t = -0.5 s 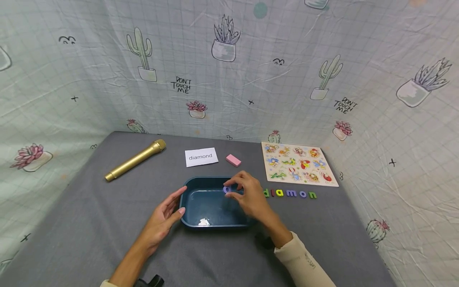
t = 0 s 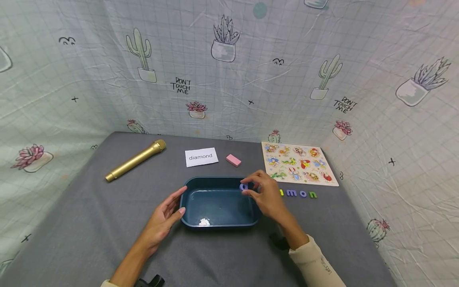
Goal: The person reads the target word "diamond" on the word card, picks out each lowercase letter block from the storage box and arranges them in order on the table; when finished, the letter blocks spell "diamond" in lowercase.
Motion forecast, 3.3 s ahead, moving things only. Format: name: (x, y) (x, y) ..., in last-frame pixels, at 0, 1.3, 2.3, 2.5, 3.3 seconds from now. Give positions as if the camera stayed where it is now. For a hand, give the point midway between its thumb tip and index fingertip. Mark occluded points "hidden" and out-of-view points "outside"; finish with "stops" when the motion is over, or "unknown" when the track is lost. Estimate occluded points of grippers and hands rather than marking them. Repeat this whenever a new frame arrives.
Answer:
purple letter d block: (244, 187) (287, 189) (314, 191) (319, 192) (322, 194)
right hand: (241, 188) (284, 190) (312, 192) (317, 192) (320, 196)

